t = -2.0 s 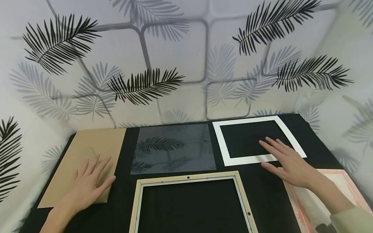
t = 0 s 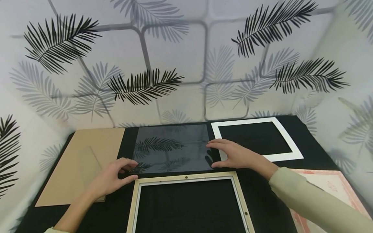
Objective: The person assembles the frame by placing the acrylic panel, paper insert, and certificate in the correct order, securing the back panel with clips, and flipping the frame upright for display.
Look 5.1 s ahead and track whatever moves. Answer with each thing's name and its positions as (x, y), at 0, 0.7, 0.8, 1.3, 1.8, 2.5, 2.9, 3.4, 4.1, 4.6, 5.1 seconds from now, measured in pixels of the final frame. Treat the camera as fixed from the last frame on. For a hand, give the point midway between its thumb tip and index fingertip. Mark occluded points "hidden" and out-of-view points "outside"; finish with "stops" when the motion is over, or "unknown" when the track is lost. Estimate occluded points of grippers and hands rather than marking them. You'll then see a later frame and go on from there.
left hand: (143, 167) (143, 162) (144, 162) (144, 161) (144, 160) (144, 162) (144, 162) (140, 156) (139, 160) (136, 156) (137, 156)

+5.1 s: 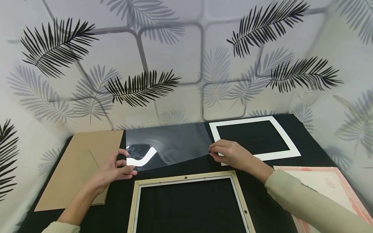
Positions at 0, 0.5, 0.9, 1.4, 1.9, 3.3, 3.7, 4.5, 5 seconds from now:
clear acrylic panel: (167, 144) (169, 140) (169, 128) (177, 135) (181, 141) (183, 162) (184, 169) (184, 178) (184, 181)
left hand: (136, 158) (137, 154) (136, 153) (141, 158) (143, 158) (142, 174) (141, 178) (139, 186) (138, 188)
right hand: (211, 151) (213, 148) (217, 145) (221, 145) (224, 151) (230, 165) (230, 167) (229, 172) (228, 173)

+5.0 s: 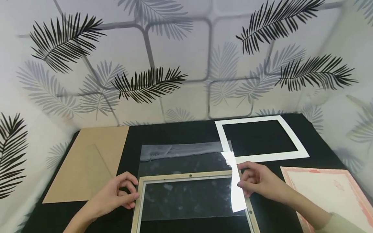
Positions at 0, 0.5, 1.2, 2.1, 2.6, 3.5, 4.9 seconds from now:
clear acrylic panel: (189, 179) (190, 184) (191, 194) (192, 202) (192, 206) (192, 208) (193, 209)
left hand: (143, 184) (142, 189) (143, 194) (143, 201) (142, 208) stops
right hand: (234, 173) (235, 178) (239, 188) (242, 196) (243, 202) stops

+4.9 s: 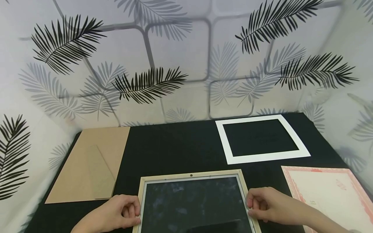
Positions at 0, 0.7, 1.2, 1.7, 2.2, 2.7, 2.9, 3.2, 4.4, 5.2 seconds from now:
left hand: (144, 210) (144, 212) (143, 202) (147, 178) (149, 178) (150, 178) (151, 176) (151, 177) (151, 174) (150, 178)
right hand: (245, 204) (246, 205) (246, 197) (236, 170) (234, 173) (234, 172) (233, 171) (232, 172) (231, 170) (230, 174)

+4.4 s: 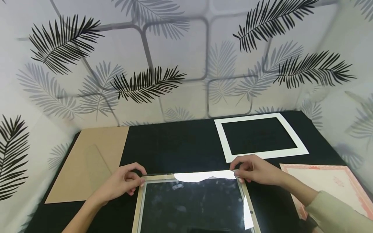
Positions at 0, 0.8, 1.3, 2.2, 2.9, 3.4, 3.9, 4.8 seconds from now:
left hand: (150, 173) (149, 177) (150, 179) (149, 181) stops
right hand: (230, 168) (229, 172) (230, 174) (231, 175) (232, 179) (232, 177) stops

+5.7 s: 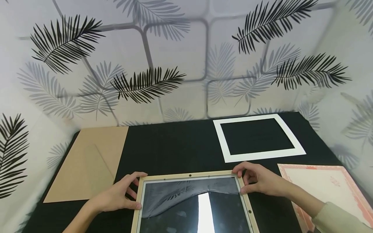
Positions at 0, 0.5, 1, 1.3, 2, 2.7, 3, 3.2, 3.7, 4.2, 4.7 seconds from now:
left hand: (150, 183) (150, 182) (150, 184) (151, 185) (152, 186) (151, 181) (152, 176) (152, 176) (153, 178) (151, 183) (151, 184)

